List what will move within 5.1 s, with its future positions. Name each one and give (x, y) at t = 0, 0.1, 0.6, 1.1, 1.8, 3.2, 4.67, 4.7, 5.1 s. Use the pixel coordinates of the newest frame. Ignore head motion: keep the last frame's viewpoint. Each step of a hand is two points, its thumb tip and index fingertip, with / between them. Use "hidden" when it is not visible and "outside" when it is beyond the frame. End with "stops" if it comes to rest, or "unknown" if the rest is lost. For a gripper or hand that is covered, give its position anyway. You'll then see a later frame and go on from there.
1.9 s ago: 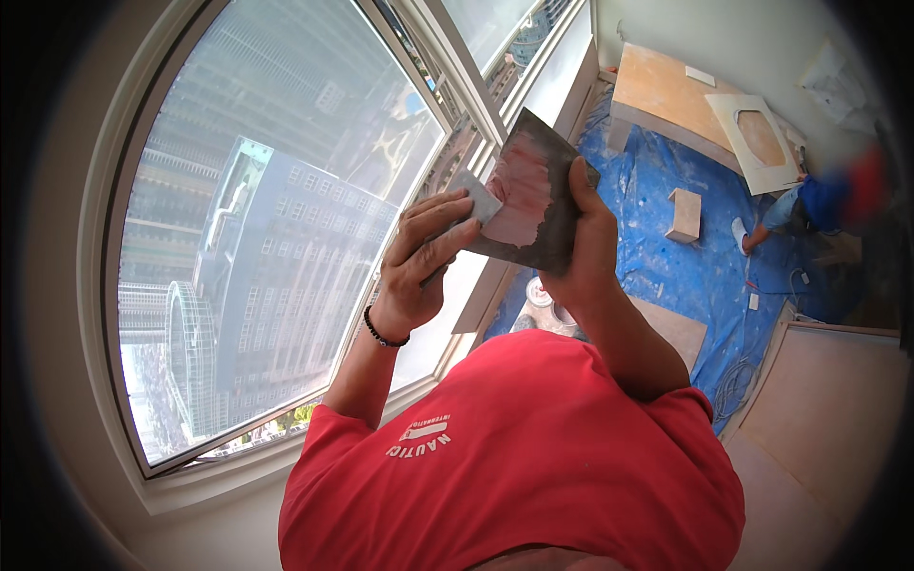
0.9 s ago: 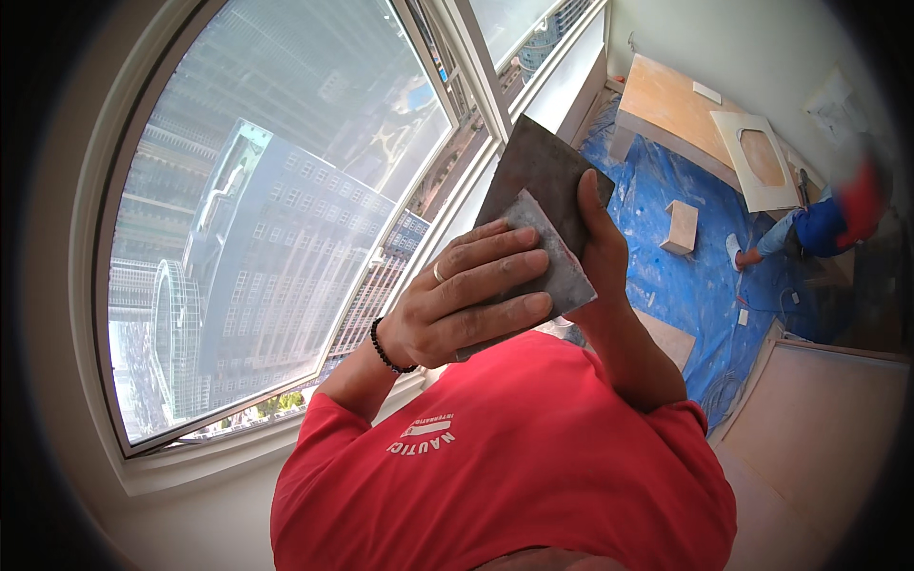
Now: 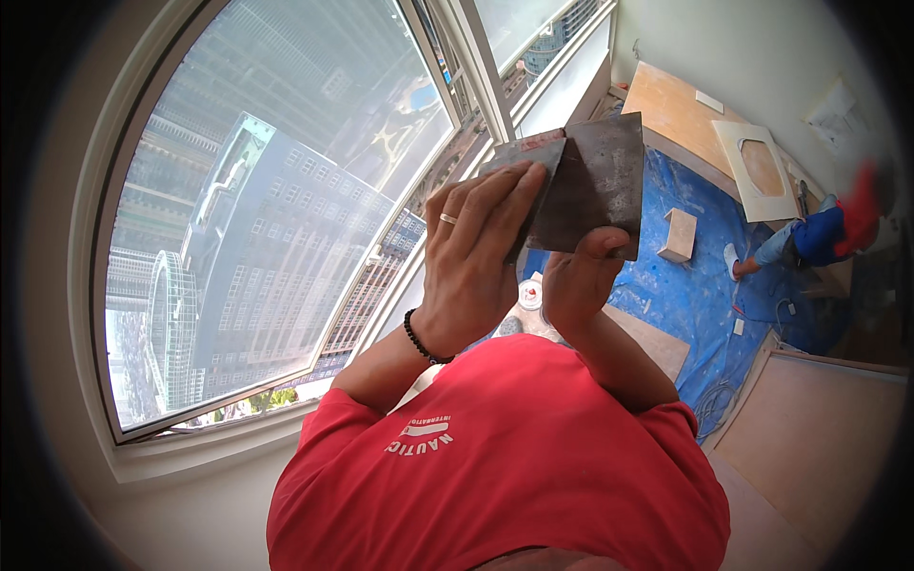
flat metal putty scraper: (520, 186) (555, 227) (537, 175) (554, 214) (522, 259) (480, 156) (497, 217) (490, 214) (429, 188)
flat metal putty scraper: (586, 186) (591, 175) (582, 193) (591, 178) (572, 215) (527, 264) (591, 226) (597, 221) (540, 218)
left hand: (503, 224)/(527, 179) (533, 242)/(575, 206) (518, 227)/(534, 178) (532, 242)/(554, 199) (510, 288)/(556, 275) (432, 129)/(472, 135) (492, 268)/(517, 248) (483, 258)/(506, 235) (394, 237)/(390, 191)
right hand: (622, 214)/(609, 173) (611, 214)/(607, 163) (602, 252)/(607, 153) (606, 242)/(599, 148) (575, 152)/(548, 182) (555, 193)/(506, 201) (647, 201)/(595, 183) (653, 200)/(601, 180) (594, 207)/(568, 183)

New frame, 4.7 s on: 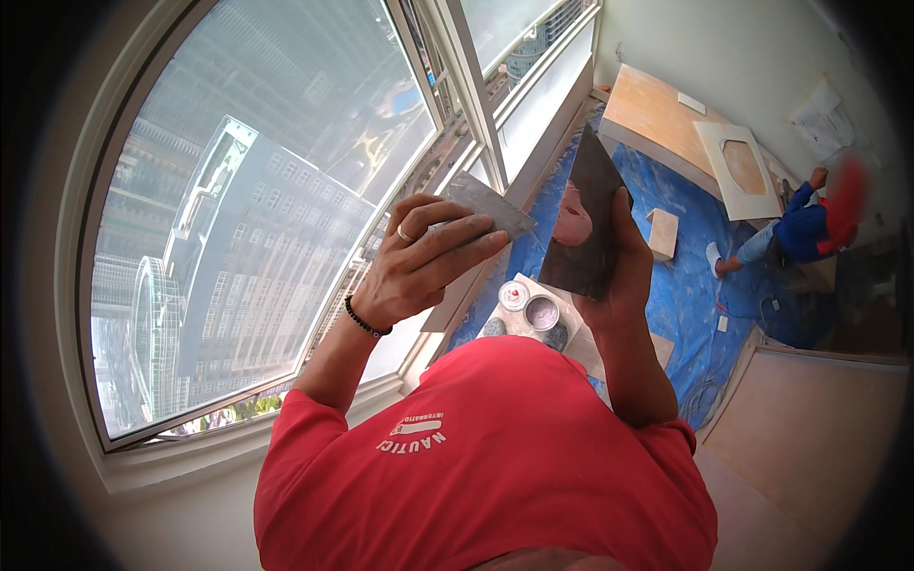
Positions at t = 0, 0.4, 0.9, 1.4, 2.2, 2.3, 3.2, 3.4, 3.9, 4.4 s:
flat metal putty scraper: (478, 211) (418, 185) (471, 218) (471, 183) (430, 178) (454, 218) (540, 212) (544, 209) (457, 243) (331, 301)
flat metal putty scraper: (583, 217) (527, 216) (572, 196) (512, 230) (526, 257) (547, 228) (597, 207) (601, 202) (512, 216) (439, 214)
left hand: (471, 255)/(494, 231) (384, 233)/(380, 187) (461, 230)/(465, 192) (446, 157)/(471, 154) (402, 190)/(390, 162) (439, 266)/(417, 223) (524, 254)/(549, 198) (529, 257)/(556, 199) (449, 281)/(460, 258) (302, 302)/(307, 281)
right hand: (638, 196)/(587, 177) (580, 203)/(554, 181) (620, 191)/(610, 168) (543, 193)/(513, 185) (546, 236)/(524, 214) (591, 207)/(559, 196) (621, 240)/(623, 182) (631, 249)/(631, 176) (558, 189)/(508, 181) (493, 193)/(461, 169)

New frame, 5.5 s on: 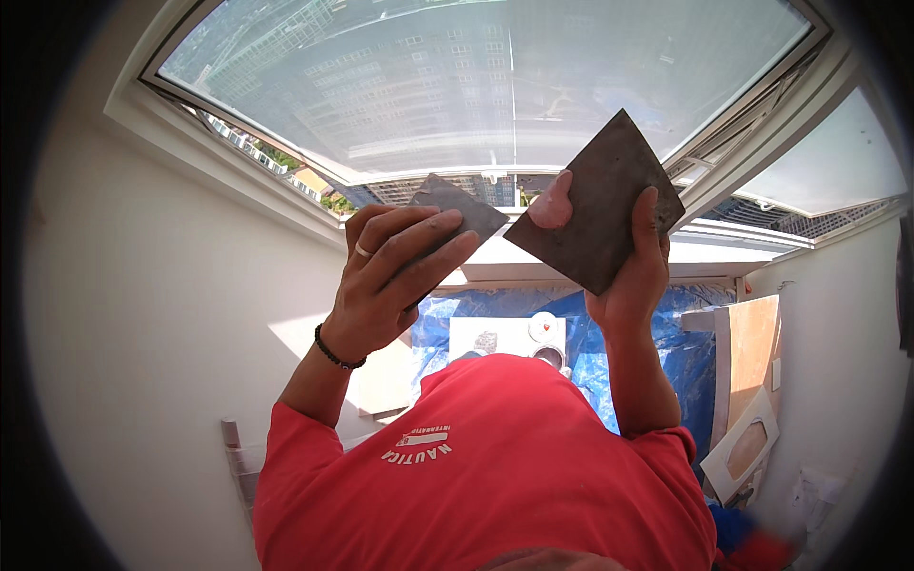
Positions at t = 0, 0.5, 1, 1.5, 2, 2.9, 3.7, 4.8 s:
flat metal putty scraper: (443, 226) (245, 272) hidden hidden hidden hidden hidden hidden
flat metal putty scraper: (600, 203) (601, 146) (557, 130) (575, 137) (562, 139) (645, 166) (649, 157) (667, 168)
left hand: (441, 262)/(477, 239) (255, 299)/(218, 259) unknown
right hand: (654, 192)/(624, 176) (661, 133)/(630, 129) (606, 105)/(573, 97) (625, 119)/(593, 108) (612, 120)/(582, 114) (694, 157)/(656, 144) (694, 149)/(655, 129) (716, 165)/(678, 142)

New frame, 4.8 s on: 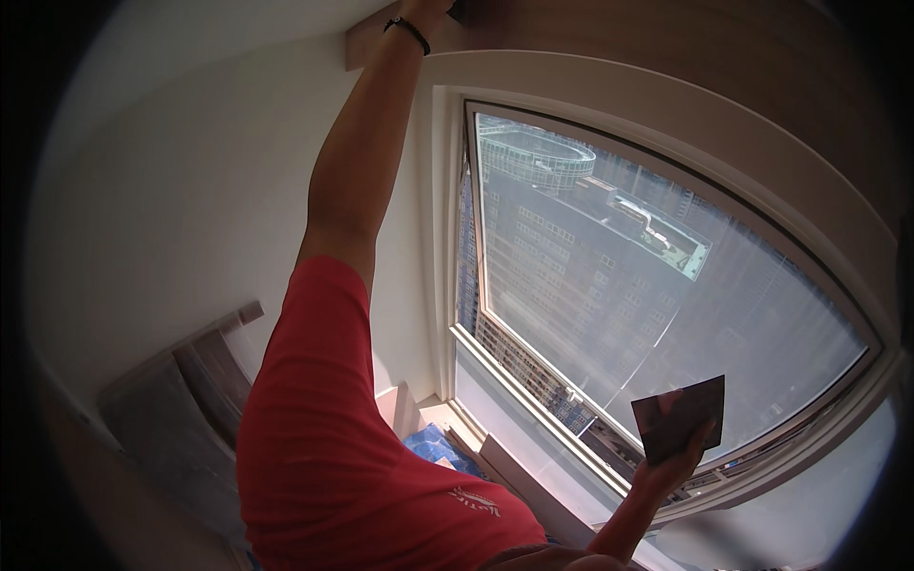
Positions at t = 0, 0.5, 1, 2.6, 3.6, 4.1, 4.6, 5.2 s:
flat metal putty scraper: (456, 10) (544, 25) (777, 157) (477, 28) (468, 73) (543, 331) (514, 274) (387, 44)
flat metal putty scraper: (681, 418) (688, 436) (689, 421) (680, 376) (665, 359) (605, 345) (655, 346) (701, 389)
left hand: outside outside (774, 185)/(801, 152) (454, 19)/(480, 1) (448, 78)/(479, 63) (516, 352)/(549, 349) (499, 260)/(516, 257) (383, 35)/(390, 30)
right hand: (713, 425)/(700, 409) (718, 442)/(703, 425) (682, 428)/(706, 410) (702, 379)/(701, 373) (688, 364)/(685, 352) (622, 349)/(605, 334) (683, 362)/(677, 335) (718, 406)/(719, 381)

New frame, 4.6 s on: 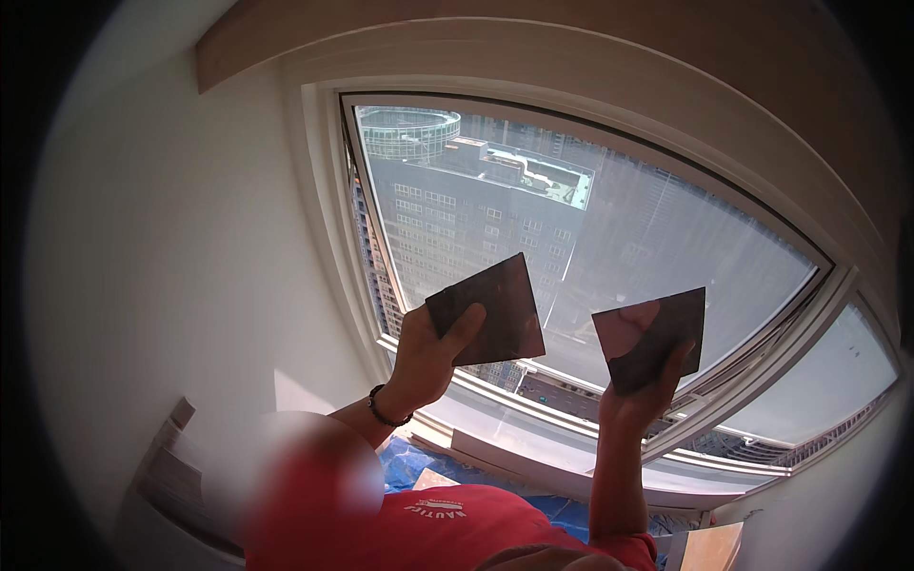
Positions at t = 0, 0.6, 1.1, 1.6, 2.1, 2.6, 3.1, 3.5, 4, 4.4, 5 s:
flat metal putty scraper: (488, 314) (248, 38) (277, 14) outside (595, 157) (726, 421) (708, 396) (702, 399) outside hidden hidden
flat metal putty scraper: (653, 340) (701, 363) (695, 365) (725, 383) (747, 403) (718, 421) (764, 430) (753, 413) (759, 393) (764, 396) (769, 405)
left hand: (468, 305)/(480, 290) (243, 25)/(251, 18) outside outside outside (694, 441)/(731, 427) (674, 400)/(705, 388) (671, 417)/(719, 412) outside outside outside
right hand: (689, 352)/(669, 321) (725, 377)/(714, 350) (720, 378)/(711, 352) (749, 396)/(737, 372) (767, 417)/(758, 393) (735, 419)/(722, 400) (783, 449)/(783, 425) (763, 424)/(763, 405) (786, 405)/(774, 382) (790, 405)/(778, 381) (794, 416)/(782, 392)

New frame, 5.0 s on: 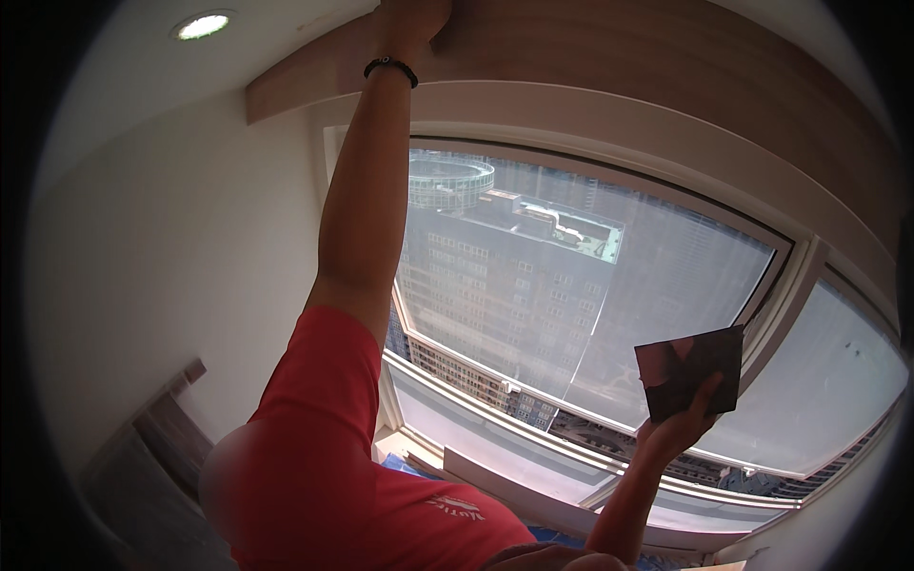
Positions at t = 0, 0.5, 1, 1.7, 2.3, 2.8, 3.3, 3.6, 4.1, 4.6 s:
flat metal putty scraper: hidden hidden hidden hidden (634, 369) (573, 330) (566, 389) (657, 151) (768, 83) (765, 93)
flat metal putty scraper: (691, 373) (711, 383) (706, 385) (715, 399) (688, 385) (667, 395) (670, 405) (690, 404) (697, 431) (700, 437)
left hand: outside outside outside/(390, 15) outside (601, 406)/(648, 397) (540, 358)/(561, 336) (543, 391)/(576, 397) (617, 161)/(679, 151) (748, 56)/(791, 71) (773, 67)/(796, 74)
right hand: (721, 379)/(714, 363) (737, 390)/(731, 377) (733, 392)/(728, 378) (739, 406)/(734, 391) (701, 389)/(688, 366) (697, 412)/(699, 387) (693, 420)/(696, 399) (717, 422)/(721, 400) (719, 448)/(721, 429) (722, 453)/(722, 438)

